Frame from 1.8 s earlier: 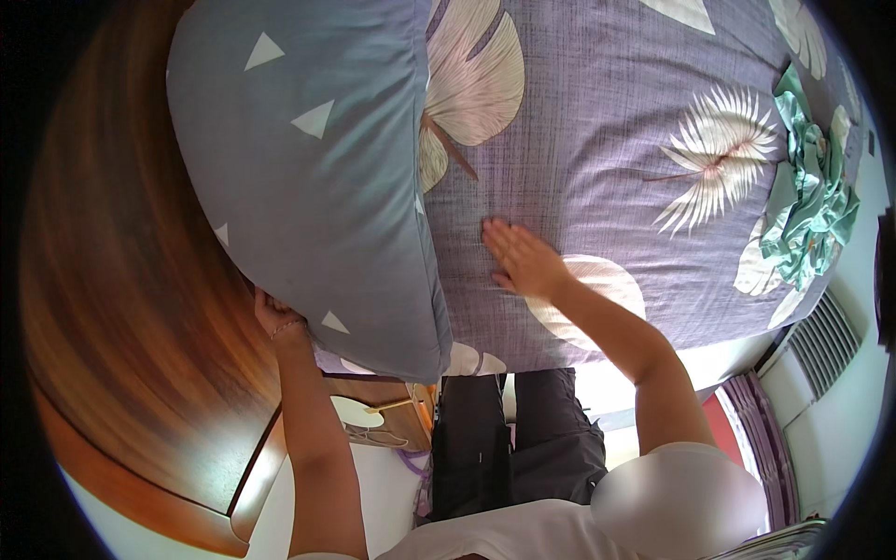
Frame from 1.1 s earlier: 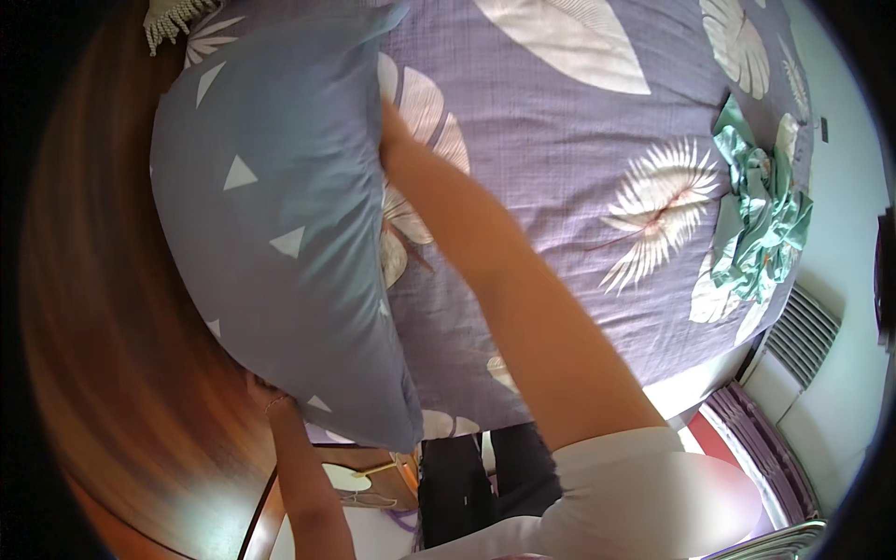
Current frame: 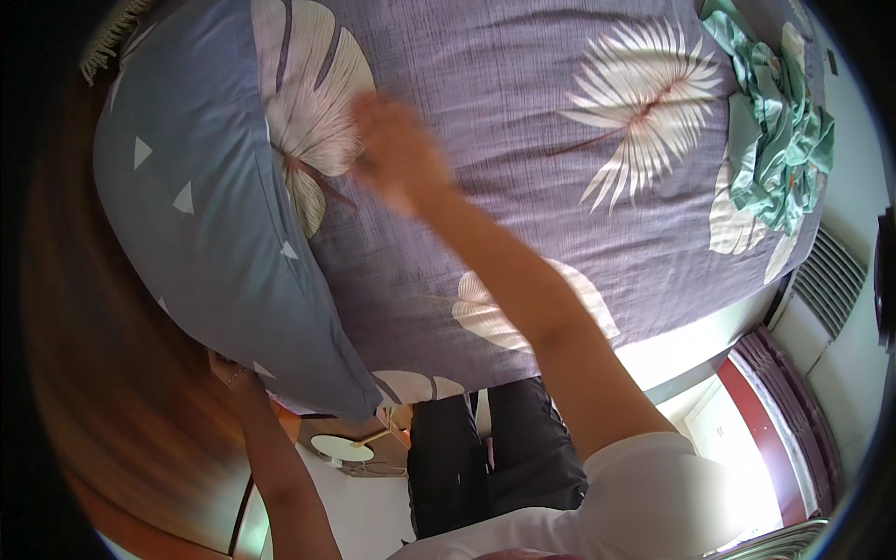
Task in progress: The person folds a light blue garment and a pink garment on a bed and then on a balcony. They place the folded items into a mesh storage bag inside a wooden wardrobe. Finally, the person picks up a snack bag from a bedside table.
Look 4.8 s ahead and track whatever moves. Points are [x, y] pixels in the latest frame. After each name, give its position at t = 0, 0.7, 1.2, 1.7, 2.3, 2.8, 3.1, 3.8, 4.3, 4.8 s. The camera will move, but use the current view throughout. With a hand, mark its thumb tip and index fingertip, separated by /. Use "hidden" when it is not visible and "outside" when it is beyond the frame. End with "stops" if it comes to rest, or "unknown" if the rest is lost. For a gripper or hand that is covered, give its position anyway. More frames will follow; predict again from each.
left hand: [213, 337]/[220, 334] [233, 389]/[238, 381] [391, 398]/[398, 394] [409, 410]/[414, 408] [494, 393]/[493, 385] [518, 393]/[513, 387] [512, 394]/[514, 389] [492, 407]/[502, 394] [495, 411]/[479, 390] [508, 394]/[501, 388]
right hand: [362, 161]/[368, 107] [416, 303]/[398, 274] [488, 281]/[479, 254] [543, 297]/[509, 274] [535, 374]/[493, 352] [523, 384]/[486, 363] [526, 378]/[482, 357] [513, 401]/[500, 402] [508, 394]/[501, 389] [503, 394]/[496, 386]

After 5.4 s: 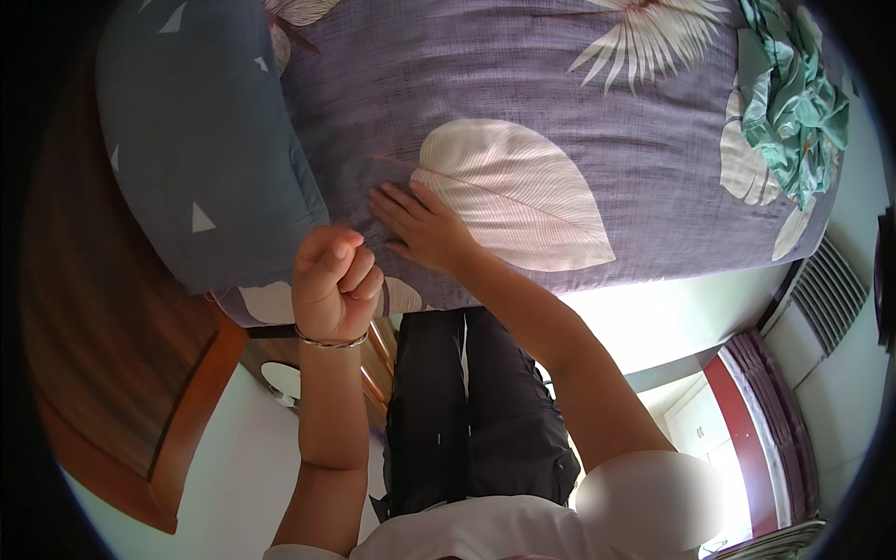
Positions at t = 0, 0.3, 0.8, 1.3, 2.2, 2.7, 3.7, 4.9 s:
left hand: [331, 249]/[351, 238] [352, 221]/[372, 208] [390, 210]/[409, 200] [405, 214]/[422, 206] [496, 230]/[503, 220] [469, 240]/[479, 229] [489, 284]/[506, 276] [508, 266]/[503, 247]
right hand: [395, 241]/[379, 202] [474, 176]/[476, 133] [538, 182]/[551, 170] [552, 167]/[555, 162] [532, 232]/[521, 224] [489, 248]/[492, 242] [508, 281]/[491, 274] [503, 245]/[498, 239]

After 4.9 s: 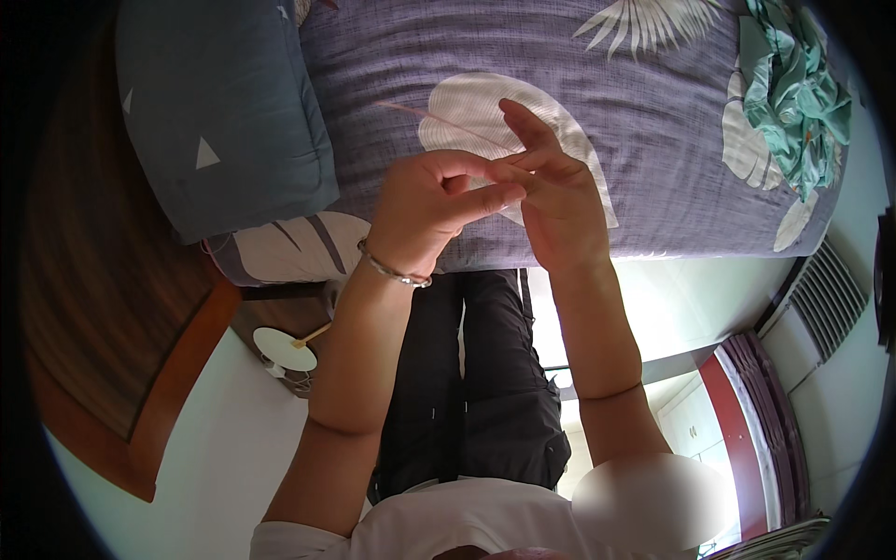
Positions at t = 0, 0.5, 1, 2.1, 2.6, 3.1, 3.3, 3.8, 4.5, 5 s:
left hand: [512, 192]/[507, 177] [479, 165]/[493, 169] [319, 141]/[340, 132] [398, 122]/[413, 123] [439, 116]/[445, 117] [383, 154]/[391, 157] [403, 148]/[410, 150] [630, 116]/[630, 117] [690, 172]/[692, 174] [712, 186]/[712, 189]
right hand: [508, 171]/[503, 164] [501, 153]/[484, 152] [619, 87]/[645, 76] [615, 91]/[647, 70] [681, 209]/[703, 219] [498, 156]/[513, 115] [473, 37]/outside [730, 108]/[737, 100] [741, 226]/[756, 223] [768, 192]/[781, 174]

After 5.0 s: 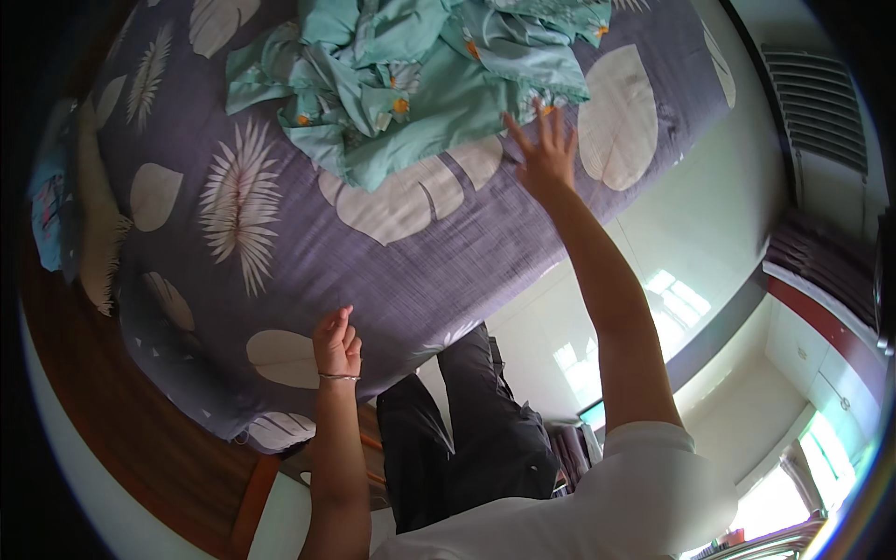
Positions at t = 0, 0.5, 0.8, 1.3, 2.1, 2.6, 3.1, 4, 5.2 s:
mint green floral garment: [413, 77] [386, 108] [322, 253] [271, 263] [201, 319] stops
left hand: [339, 311]/[343, 312] [280, 337]/[282, 334] [268, 346]/[270, 339] [241, 421]/[243, 420] [265, 343]/[270, 337] [270, 198]/[273, 199] [260, 187]/[258, 188] [271, 190]/[274, 190] [255, 201]/[256, 204]
right hand: [532, 152]/[516, 118] [387, 262]/[389, 257] [409, 294]/[404, 273] [259, 348]/[244, 332] [299, 285]/[280, 266] [504, 126]/[521, 94] [498, 124]/[511, 95] [185, 197]/[168, 188] [369, 72]/[383, 42]

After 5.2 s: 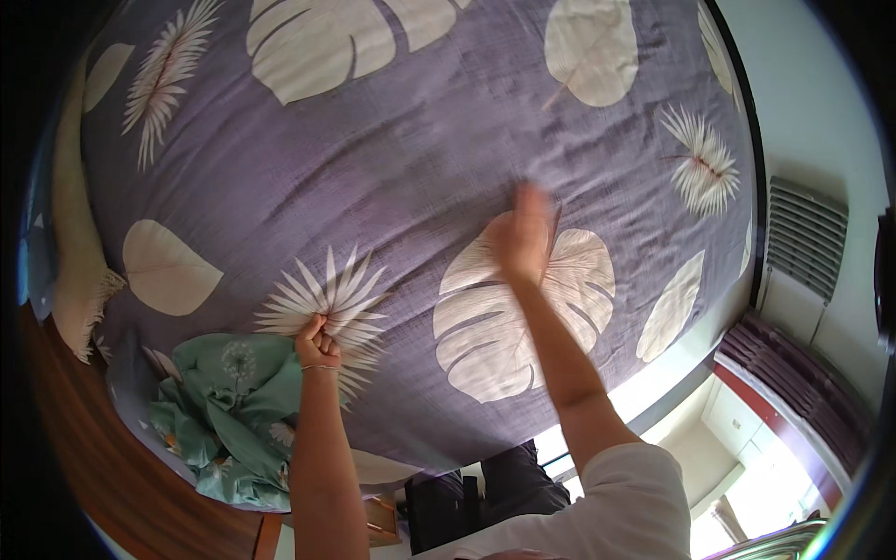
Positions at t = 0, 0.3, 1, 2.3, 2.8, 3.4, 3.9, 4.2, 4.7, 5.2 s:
left hand: [315, 312]/[318, 317] [303, 311]/[305, 316] [272, 298]/[274, 299] [472, 438]/[475, 435] [623, 353]/[628, 351] [589, 359]/[587, 360] [604, 338]/[605, 340] [648, 279]/[651, 280] [679, 281]/[680, 283] [666, 306]/[666, 309]
right hand: [497, 222]/[522, 191] [361, 212]/[363, 160] [655, 319]/[672, 316] [590, 320]/[595, 297] [702, 271]/[713, 255] [697, 292]/[712, 281] [608, 198]/[604, 167] [691, 129]/[699, 110] [727, 231]/[731, 233] [665, 349]/[663, 358]

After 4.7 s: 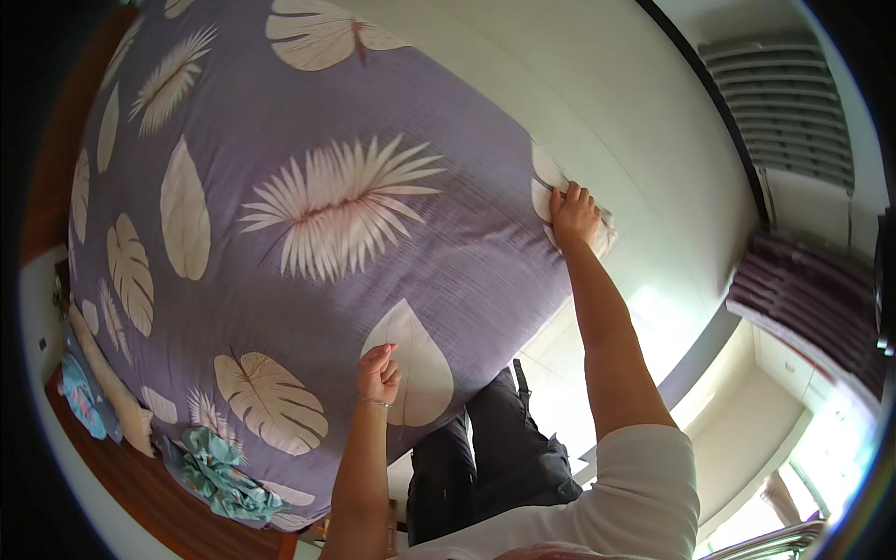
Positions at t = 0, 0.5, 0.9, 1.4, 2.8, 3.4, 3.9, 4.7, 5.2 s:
left hand: [384, 346]/[391, 346] [387, 375]/[390, 377] [454, 423]/[455, 425] [638, 508]/[637, 510] [709, 536]/[705, 541] [688, 550]/[680, 557] [680, 556]/outside [707, 530]/[702, 534] [751, 505]/[745, 510]
right hand: [554, 191]/[573, 187] [559, 364]/[562, 376] [539, 429]/[533, 438] [620, 499]/[612, 501] [693, 551]/[693, 550] [681, 554]/[681, 555] [674, 559]/[674, 559] [698, 539]/[697, 539] [735, 515]/[735, 514]

